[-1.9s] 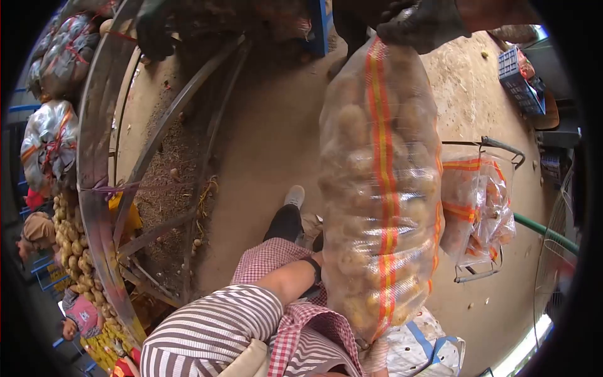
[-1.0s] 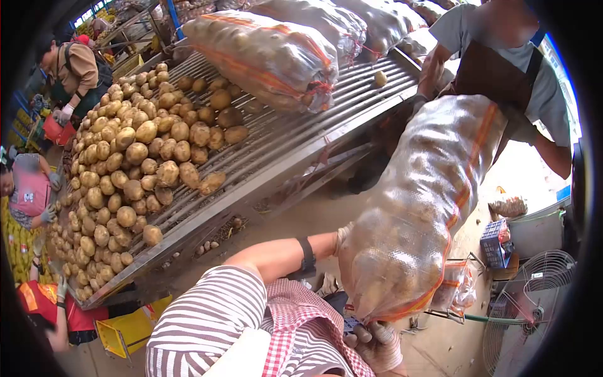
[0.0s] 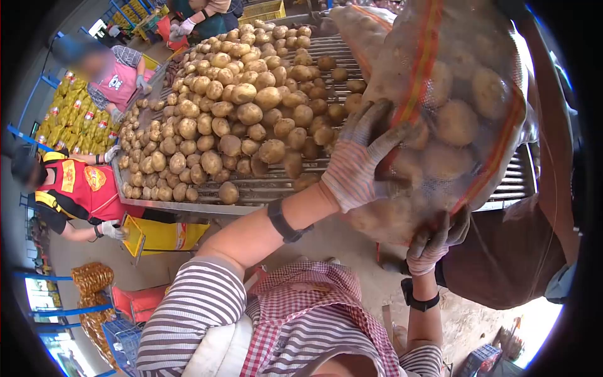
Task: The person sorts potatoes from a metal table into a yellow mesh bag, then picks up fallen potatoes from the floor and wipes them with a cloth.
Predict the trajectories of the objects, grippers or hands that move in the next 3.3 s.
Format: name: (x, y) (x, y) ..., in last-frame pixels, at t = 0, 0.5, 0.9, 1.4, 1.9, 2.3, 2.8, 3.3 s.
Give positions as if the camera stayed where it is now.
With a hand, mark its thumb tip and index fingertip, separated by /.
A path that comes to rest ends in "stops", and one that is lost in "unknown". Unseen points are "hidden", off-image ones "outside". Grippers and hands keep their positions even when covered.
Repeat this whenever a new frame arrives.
mesh sack of potatoes with orange stripes: (443, 113) (413, 112) (393, 89) (400, 86) (374, 90) stops
round pale potato: hidden hidden hidden (201, 77) (182, 151) (160, 171) (114, 179) (123, 183)
large tan potato: hidden hidden hidden (192, 103) (173, 177) (157, 197) (116, 196) (127, 196)
left hand: (406, 190)/(410, 124) (270, 85)/(265, 69) (267, 110)/(274, 88) (183, 78)/(214, 84) (164, 157)/(200, 141) (148, 175)/(173, 169) (106, 180)/(120, 177) (117, 187)/(127, 178)
right hand: (423, 229)/(443, 209) (406, 217)/(431, 195) (362, 193)/(395, 176) (372, 189)/(410, 178) (181, 146)/(204, 129) (174, 153)/(180, 151) (139, 126)/(143, 127) (134, 143)/(129, 128)

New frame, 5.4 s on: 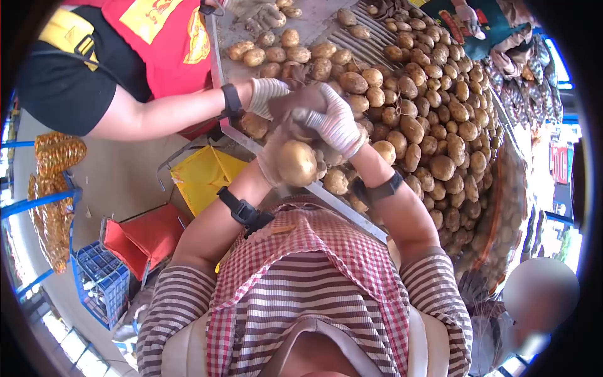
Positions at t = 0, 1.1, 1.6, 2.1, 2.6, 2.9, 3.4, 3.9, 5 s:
round pale potato: hidden (291, 144) (210, 176) hidden hidden hidden hidden hidden hidden
large tan potato: (296, 163) (286, 183) (225, 194) (258, 179) (303, 158) (336, 144) (333, 146) (328, 155) hidden
dark brown cloth: (300, 104) (313, 116) (285, 137) (281, 164) (334, 162) (381, 144) (401, 139) (362, 129) (309, 161)
left hand: (284, 115)/(322, 127) (265, 125)/(309, 144) (197, 184)/(222, 172) (311, 155)/(306, 132) (358, 148)/(360, 131) (329, 119)/(348, 121) (319, 113)/(338, 120) (323, 127)/(334, 136) (316, 166)/(322, 151)
right hand: (293, 113)/(304, 93) (324, 111)/(331, 98) (344, 125)/(332, 115) (291, 170)/(300, 144) (327, 171)/(339, 140) (398, 110)/(374, 105) (416, 115)/(397, 108) (361, 122)/(357, 113) (298, 165)/(300, 145)

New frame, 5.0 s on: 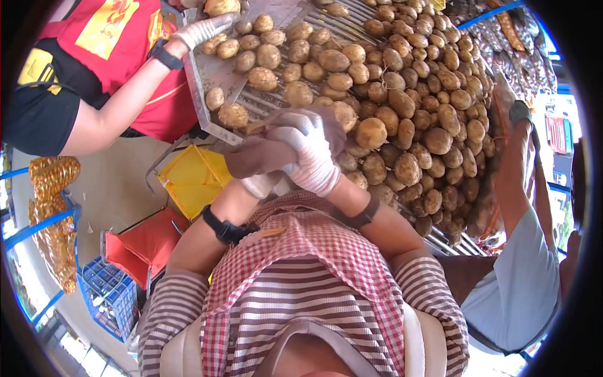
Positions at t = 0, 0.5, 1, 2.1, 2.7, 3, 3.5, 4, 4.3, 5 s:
dark brown cloth: (273, 149) (501, 156) (429, 125) (432, 123) (409, 124) (320, 132) (325, 121) (313, 120) (282, 111) (454, 98)
round golden potato: (371, 133) (371, 133) (371, 133) (376, 135) (354, 136) (328, 139) (292, 145) (281, 145) (264, 154) hidden
left hand: (296, 153)/(302, 136) (193, 171)/(190, 169) (346, 136)/(344, 99) (374, 152)/(380, 114) (353, 126)/(363, 108) (336, 124)/(343, 114) (282, 104)/(319, 104) (252, 121)/(292, 118) (243, 136)/(273, 126) (291, 132)/(285, 117)
right hand: (272, 154)/(269, 132) (551, 172)/(539, 149) (447, 112)/(445, 105) (452, 109)/(442, 98) (431, 101)/(414, 85) (321, 158)/(346, 115) (303, 165)/(332, 122) (315, 117)/(321, 98) (282, 146)/(293, 114) (485, 104)/(483, 99)

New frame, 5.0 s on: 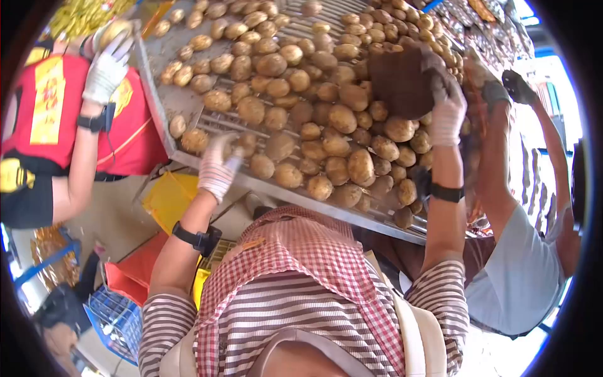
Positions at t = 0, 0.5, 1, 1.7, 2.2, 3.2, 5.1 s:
dark brown cloth: (403, 82) (405, 109) (337, 105) (272, 109) (300, 119) (371, 133) (277, 116)
oval yellow potato: hidden (350, 125) (322, 133) (264, 152) (272, 167) (197, 190) hidden
left hand: (241, 150)/(234, 137) (344, 136)/(351, 111) (331, 126)/(337, 105) (259, 144)/(270, 135) (249, 145)/(289, 149) (185, 186)/(193, 177) (291, 147)/(293, 119)
right hand: (438, 80)/(437, 75) (442, 133)/(434, 126) (319, 150)/(327, 113) (286, 119)/(286, 100) (319, 112)/(314, 100) (406, 116)/(394, 92) (279, 136)/(289, 106)

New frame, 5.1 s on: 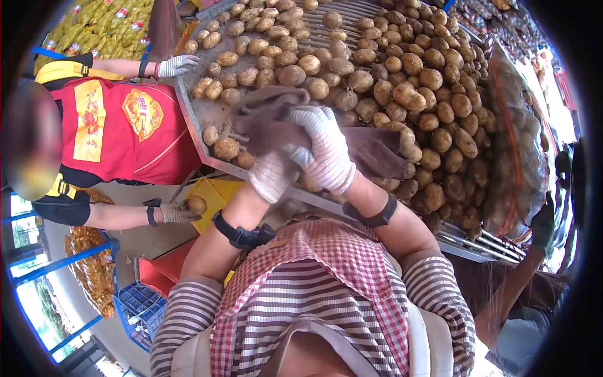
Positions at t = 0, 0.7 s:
dark brown cloth: (283, 123) (315, 125)
left hand: (305, 151)/(307, 125) (250, 142)/(274, 139)
right hand: (286, 140)/(293, 112) (307, 115)/(311, 102)

